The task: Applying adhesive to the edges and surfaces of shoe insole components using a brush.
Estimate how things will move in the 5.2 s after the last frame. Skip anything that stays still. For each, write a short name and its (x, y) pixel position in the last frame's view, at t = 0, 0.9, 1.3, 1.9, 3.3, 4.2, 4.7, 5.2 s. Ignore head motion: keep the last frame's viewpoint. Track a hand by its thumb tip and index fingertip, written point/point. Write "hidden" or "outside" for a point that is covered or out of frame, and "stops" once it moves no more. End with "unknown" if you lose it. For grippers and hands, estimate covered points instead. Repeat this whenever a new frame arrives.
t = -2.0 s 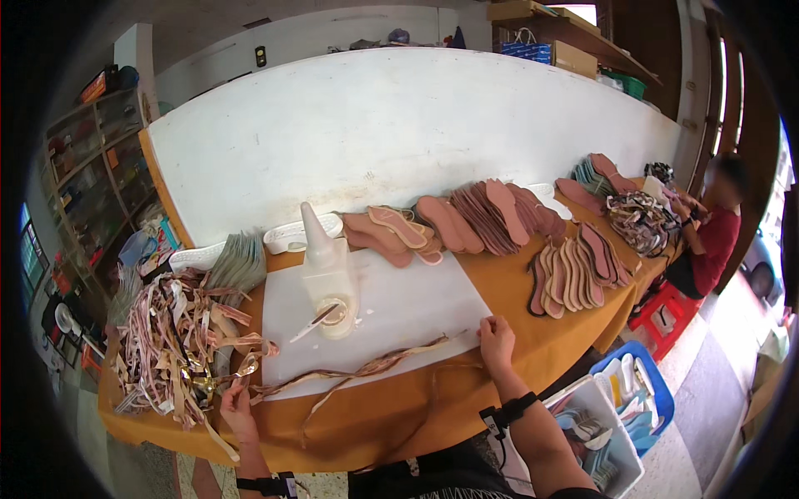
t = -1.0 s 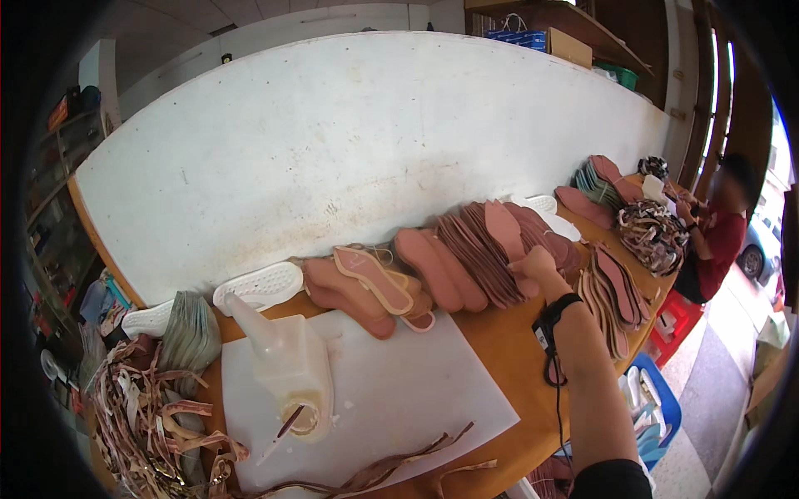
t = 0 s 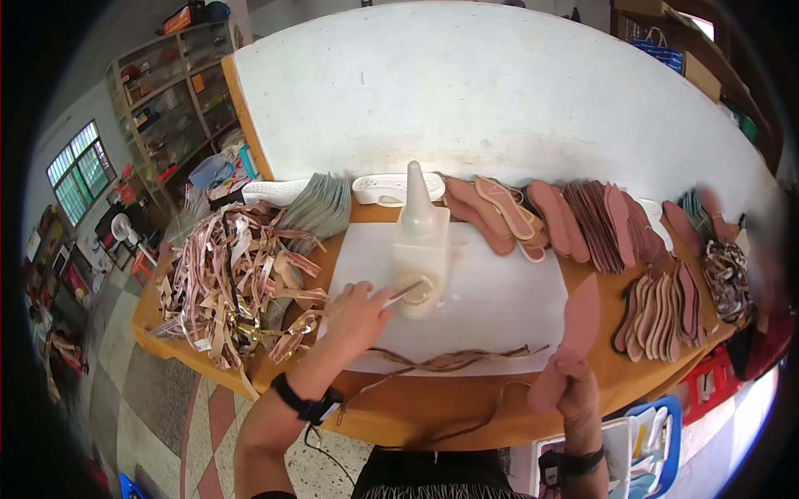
pink pointed insole: (569, 347) (518, 362) (508, 352) (498, 353) (520, 344) (534, 333) stops
glue toothbrush: (399, 294) (399, 297) (385, 298) (461, 309) (471, 363) (453, 375) (441, 371) (439, 374)
left hand: (385, 310)/(387, 292) (378, 321)/(385, 306) (360, 327)/(369, 309) (429, 344)/(435, 323) (437, 394)/(445, 375) (417, 407)/(427, 387) (408, 405)/(416, 385) (407, 409)/(415, 387)
right hand: (564, 363)/(563, 351) (513, 374)/(510, 362) (498, 375)/(496, 364) (487, 385)/(484, 372) (513, 359)/(511, 350) (527, 343)/(524, 333) (536, 335)/(537, 325) (536, 335)/(537, 326)

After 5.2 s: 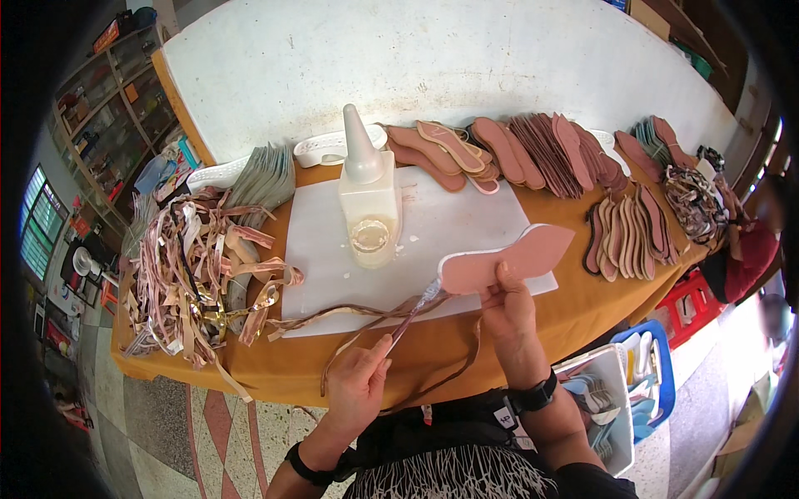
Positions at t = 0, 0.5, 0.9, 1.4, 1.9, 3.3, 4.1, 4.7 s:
pink pointed insole: (507, 261) (501, 264) (457, 273) (423, 297) (460, 299) (465, 269) (485, 248) (430, 303)
glue toothbrush: (411, 318) (410, 317) (359, 241) (349, 198) (390, 230) (413, 293) (401, 321) (406, 254)
left hand: (386, 362)/(389, 336) (385, 359)/(384, 334) (389, 295)/(352, 264) (362, 270)/(338, 231) (365, 276)/(362, 250) (390, 336)/(391, 311) (377, 359)/(375, 336) (411, 321)/(394, 279)
right hand: (504, 263)/(503, 254) (497, 263)/(498, 256) (452, 274)/(443, 272) (451, 306)/(462, 276) (456, 308)/(450, 300) (466, 259)/(461, 253) (500, 232)/(497, 227) (449, 300)/(436, 299)

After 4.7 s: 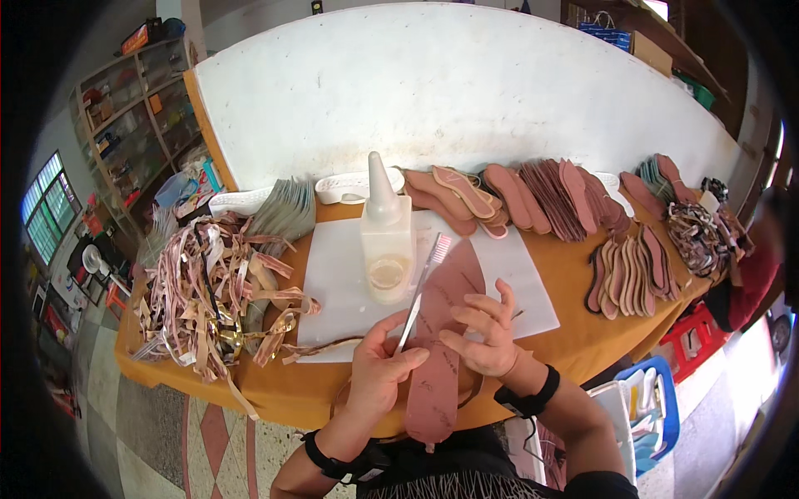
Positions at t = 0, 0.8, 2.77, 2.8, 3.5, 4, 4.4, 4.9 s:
pink pointed insole: (441, 337) (463, 317) (501, 296) (501, 297) (513, 297) (486, 298) (442, 302) (462, 334)
glue toothbrush: (421, 292) (434, 283) (435, 348) (435, 348) (432, 353) (384, 294) (362, 249) (397, 248)
left hand: (423, 352)/(408, 314) (410, 324)/(408, 300) (411, 385)/(415, 363) (410, 385)/(415, 364) (409, 392)/(412, 372) (400, 343)/(371, 313) (377, 304)/(356, 274) (383, 295)/(376, 261)
right hand: (458, 334)/(447, 333) (461, 338)/(456, 329) (507, 292)/(505, 291) (509, 291)/(506, 290) (520, 291)/(519, 288) (497, 296)/(495, 294) (438, 356)/(425, 359) (466, 343)/(473, 340)

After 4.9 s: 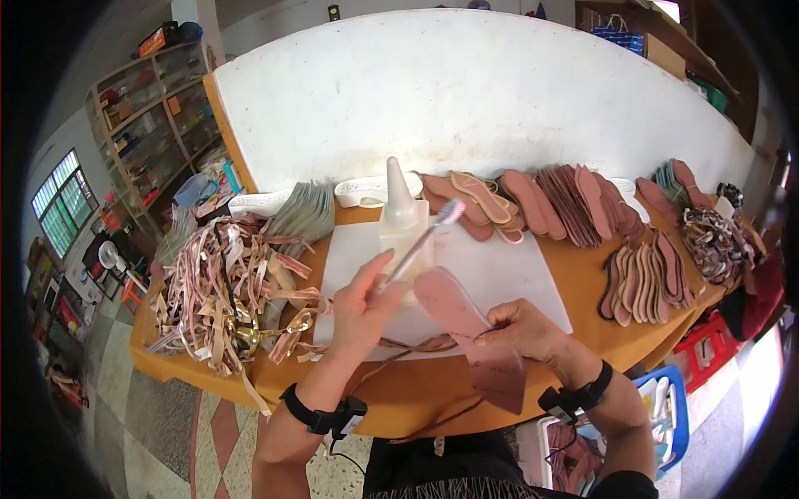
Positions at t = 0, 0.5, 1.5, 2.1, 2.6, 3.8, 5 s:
pink pointed insole: (474, 337) (493, 341) (482, 340) (483, 337) (490, 331) (519, 307) (530, 361)
glue toothbrush: (413, 251) (443, 277) (446, 302) (454, 329) (450, 345) (436, 368) (379, 285)
left hand: (399, 296)/(392, 263) (408, 308)/(414, 288) (430, 342)/(429, 322) (435, 365)/(435, 344) (423, 377)/(428, 356) (408, 402)/(412, 381) (462, 334)/(466, 331)
right hand: (479, 346)/(485, 342) (497, 339)/(494, 336) (488, 330)/(490, 328) (491, 322)/(493, 321) (498, 311)/(500, 311) (541, 291)/(534, 286) (549, 361)/(548, 361)

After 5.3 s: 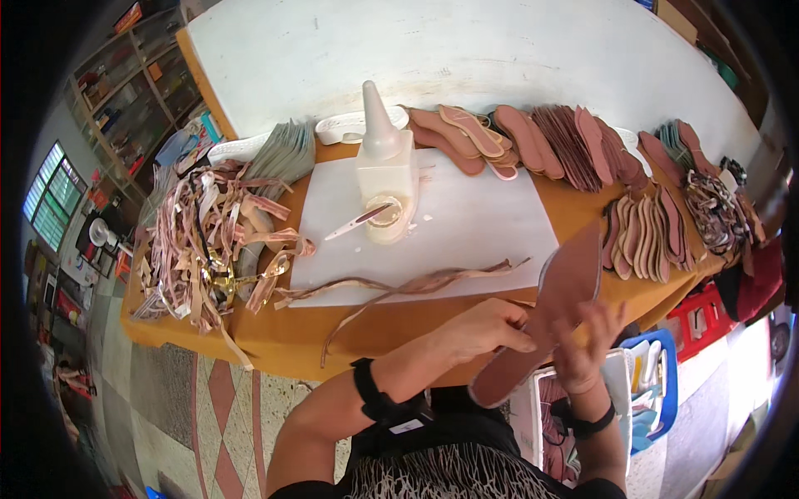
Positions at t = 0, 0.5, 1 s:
pink pointed insole: (547, 318) (579, 350) (575, 350)
left hand: (531, 342)/(526, 342) (552, 365)/(541, 357) (516, 263)/(510, 260)
right hand: (556, 339)/(558, 332) (603, 346)/(598, 333) (592, 349)/(594, 336)

